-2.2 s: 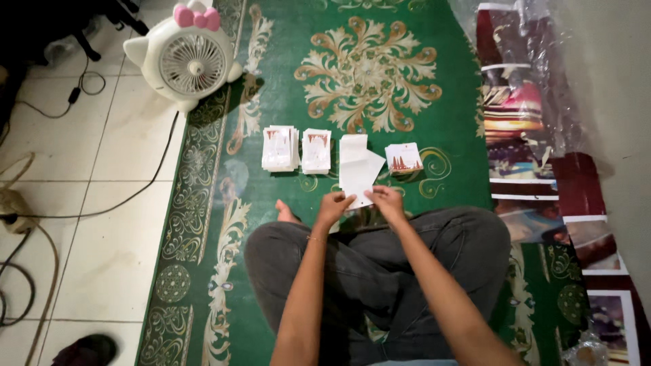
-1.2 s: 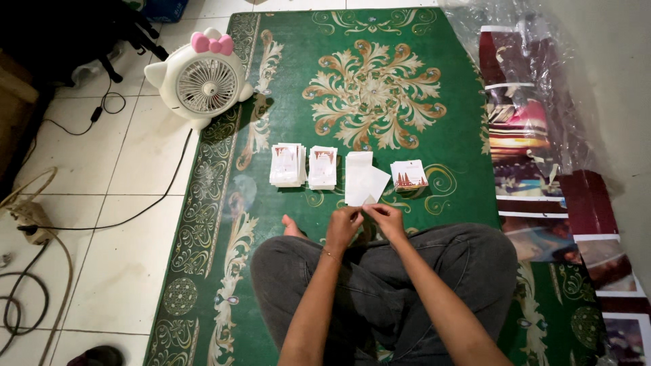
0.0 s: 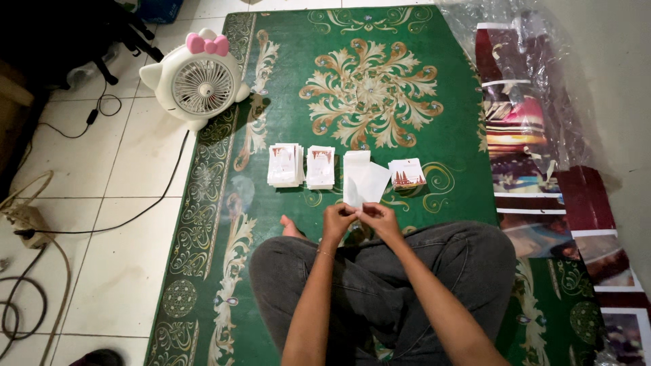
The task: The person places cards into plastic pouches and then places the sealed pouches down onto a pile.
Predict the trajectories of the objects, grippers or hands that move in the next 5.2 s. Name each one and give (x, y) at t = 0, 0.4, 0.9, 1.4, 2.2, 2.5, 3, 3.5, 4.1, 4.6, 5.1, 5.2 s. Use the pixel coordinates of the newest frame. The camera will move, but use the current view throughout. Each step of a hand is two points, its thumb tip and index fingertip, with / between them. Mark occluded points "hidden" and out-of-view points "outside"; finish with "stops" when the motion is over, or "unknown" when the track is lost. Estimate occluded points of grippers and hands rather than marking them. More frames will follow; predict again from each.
translucent white plastic pouch: (353, 195) (363, 204) (363, 205) (363, 205) (367, 221) (362, 214) (364, 219) (364, 217) (359, 205) stops
white card with red temple print: (407, 173) (407, 173) (407, 173) (407, 173) (407, 173) (407, 173) (407, 173) (407, 173) (408, 173) (411, 179) (410, 176) (394, 186)
left hand: (363, 215)/(356, 210) (365, 216)/(360, 210) (358, 219)/(359, 217) (359, 214)/(355, 209) (367, 240)/(369, 202) (361, 233)/(352, 203) (368, 236)/(370, 204) (369, 230)/(369, 206) (366, 216)/(351, 192) (369, 212)/(350, 189) (369, 213)/(353, 187) (370, 219)/(356, 188)
right hand: (358, 211)/(362, 202) (363, 210)/(363, 205) (364, 215)/(368, 216) (363, 210)/(371, 208) (369, 225)/(366, 217) (375, 218)/(373, 211) (367, 223)/(366, 216) (366, 221)/(368, 211) (408, 174)/(426, 169) (418, 179)/(427, 180) (412, 180)/(430, 165) (401, 186)/(411, 173)

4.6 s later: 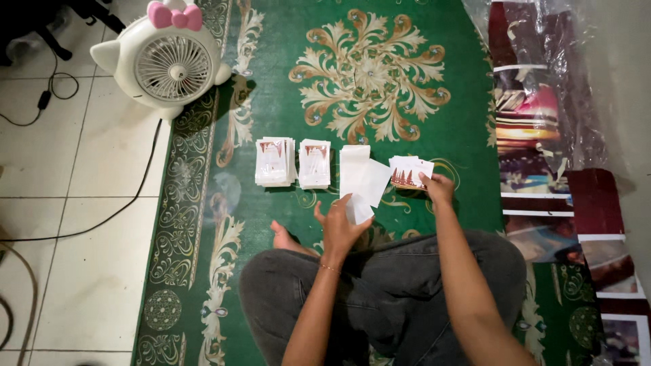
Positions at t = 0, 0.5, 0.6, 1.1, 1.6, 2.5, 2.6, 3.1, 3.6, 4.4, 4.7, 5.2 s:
translucent white plastic pouch: (358, 208) (360, 216) (361, 220) (360, 237) (361, 233) (359, 233) (359, 233) (360, 235) (362, 236) (369, 234) (368, 209) (378, 218)
white card with red temple print: (412, 174) (417, 181) (400, 194) (388, 231) (389, 224) (383, 230) (383, 230) (381, 229) (379, 233) (375, 230) (377, 209) (379, 216)
left hand: (371, 221)/(349, 195) (371, 223)/(353, 194) (372, 229)/(357, 196) (370, 243)/(364, 208) (372, 242)/(363, 205) (372, 240)/(366, 207) (373, 241)/(368, 208) (374, 243)/(372, 209) (374, 246)/(373, 208) (378, 249)/(374, 208) (337, 202)/(322, 188) (350, 208)/(351, 202)
right hand: (419, 173)/(429, 174) (417, 184)/(437, 166) (406, 192)/(417, 177) (389, 230)/(386, 208) (390, 235)/(386, 220) (390, 234)/(387, 230) (389, 235)/(387, 231) (388, 235)/(385, 232) (383, 238)/(381, 235) (375, 225)/(379, 218) (392, 211)/(396, 205) (384, 214)/(390, 202)

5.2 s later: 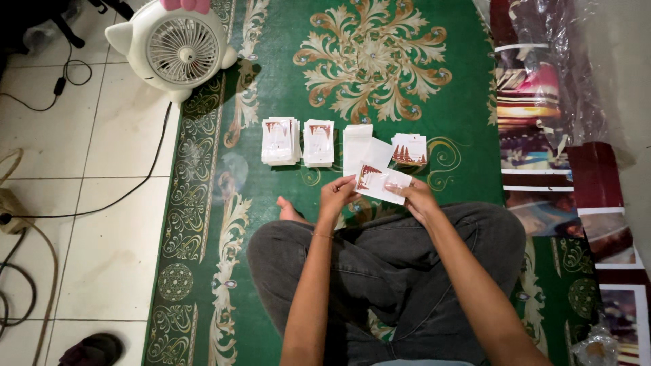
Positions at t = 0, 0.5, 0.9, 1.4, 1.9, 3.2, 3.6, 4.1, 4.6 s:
translucent white plastic pouch: (380, 184) (371, 187) (358, 171) (327, 144) (320, 137) stops
translucent white plastic pouch: (375, 156) (375, 156) (375, 156) (375, 156) (381, 150) (363, 160) (374, 168) (363, 166) (355, 163)
white card with red temple print: (381, 184) (371, 187) (358, 171) (327, 145) (320, 139) stops
left hand: (354, 182)/(355, 177) (352, 184)/(345, 179) (345, 175)/(336, 173) (342, 177)/(335, 179) (342, 180)/(340, 180) (359, 175)/(352, 173) (369, 180)/(355, 164) (368, 181)/(367, 178) (360, 188)/(358, 185)
right hand: (387, 188)/(393, 176) (393, 179)/(393, 177) (371, 190)/(374, 185) (342, 148)/(350, 144) (354, 149)/(360, 151) (376, 178)/(377, 177) (373, 175)/(376, 175) (367, 179)/(373, 178) (357, 178)/(364, 182)

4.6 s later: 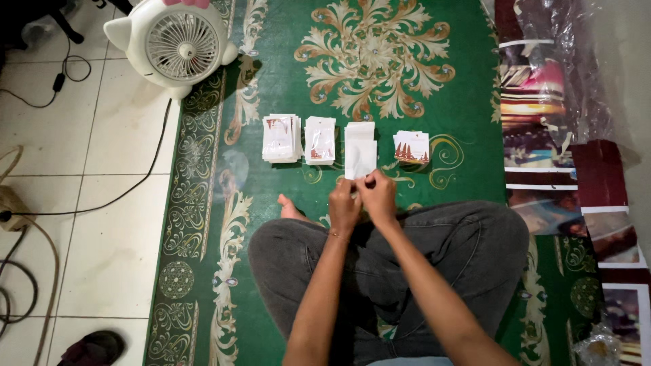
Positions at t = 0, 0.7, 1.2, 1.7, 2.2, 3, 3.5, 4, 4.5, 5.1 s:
translucent white plastic pouch: (357, 168) (359, 178) (371, 191) (372, 188) (375, 192) (369, 147) (363, 123) (360, 121) (356, 115) (358, 124)
white card with red temple print: (412, 146) (412, 146) (412, 146) (412, 146) (412, 146) (412, 143) (414, 148) (410, 127) (388, 129) (383, 138)
left hand: (362, 191)/(359, 187) (373, 194)/(367, 174) (375, 211)/(374, 177) (378, 211)/(367, 174) (381, 218)/(374, 169) (377, 178)/(366, 144) (368, 161)/(358, 126) (368, 158)/(357, 127) (368, 155)/(360, 124) (369, 162)/(368, 129)
right hand: (359, 181)/(365, 185) (372, 183)/(370, 173) (373, 199)/(372, 191) (380, 195)/(377, 184) (379, 202)/(378, 188) (413, 147)/(421, 138) (419, 152)/(430, 147) (416, 139)/(421, 117) (390, 135)/(393, 123) (386, 145)/(383, 136)

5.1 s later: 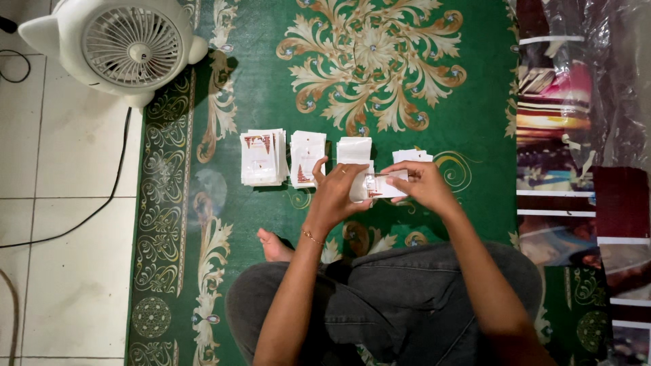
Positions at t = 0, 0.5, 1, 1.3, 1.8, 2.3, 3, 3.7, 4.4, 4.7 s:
translucent white plastic pouch: (357, 186) (359, 188) (356, 187) (356, 188) (358, 188) (359, 189) (358, 188) (369, 191) (348, 150) (347, 160)
white card with red temple print: (387, 184) (386, 182) (383, 179) (382, 181) (384, 181) (383, 181) (383, 186) (379, 189) (379, 169) (380, 175)
left hand: (369, 203)/(367, 166) (371, 206)/(373, 169) (368, 206)/(367, 165) (370, 208)/(368, 166) (371, 205)/(373, 167) (371, 204)/(372, 167) (370, 207)/(371, 165) (378, 215)/(377, 149) (355, 169)/(344, 162) (354, 170)/(343, 166)
right hand: (389, 181)/(386, 169) (387, 182)/(384, 169) (380, 204)/(378, 183) (382, 197)/(379, 193) (382, 195)/(382, 191) (382, 195)/(379, 190) (395, 185)/(400, 157) (380, 189)/(380, 179) (379, 168)/(391, 173) (373, 177)/(382, 170)

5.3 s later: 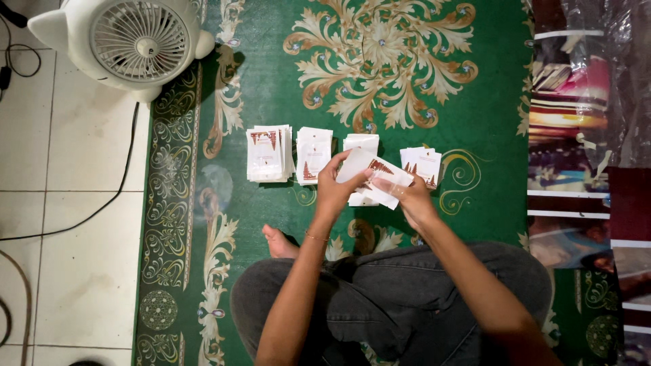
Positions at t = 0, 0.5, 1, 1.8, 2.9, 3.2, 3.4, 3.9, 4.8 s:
translucent white plastic pouch: (364, 176) (376, 174) (385, 183) (375, 166) (332, 176) (313, 154) stops
white card with red temple print: (388, 180) (388, 176) (388, 183) (375, 168) (331, 175) (312, 153) stops
translucent white plastic pouch: hidden hidden hidden (351, 177) (351, 177) (351, 177) (351, 177) (362, 186) (380, 175)
left hand: (369, 172)/(353, 151) (344, 163)/(345, 153) (364, 178)/(359, 163) (371, 181)/(372, 186) (318, 165)/(308, 160) (276, 154)/(272, 143) (279, 157)/(275, 141) (299, 162)/(303, 147) (375, 190)/(375, 178)
right hand: (373, 184)/(381, 172) (383, 183)/(390, 172) (385, 187)/(390, 175) (402, 166)/(402, 160) (349, 190)/(354, 188) (328, 160)/(336, 161) (322, 167)/(339, 167) (367, 210)/(366, 191) (376, 181)/(381, 174)

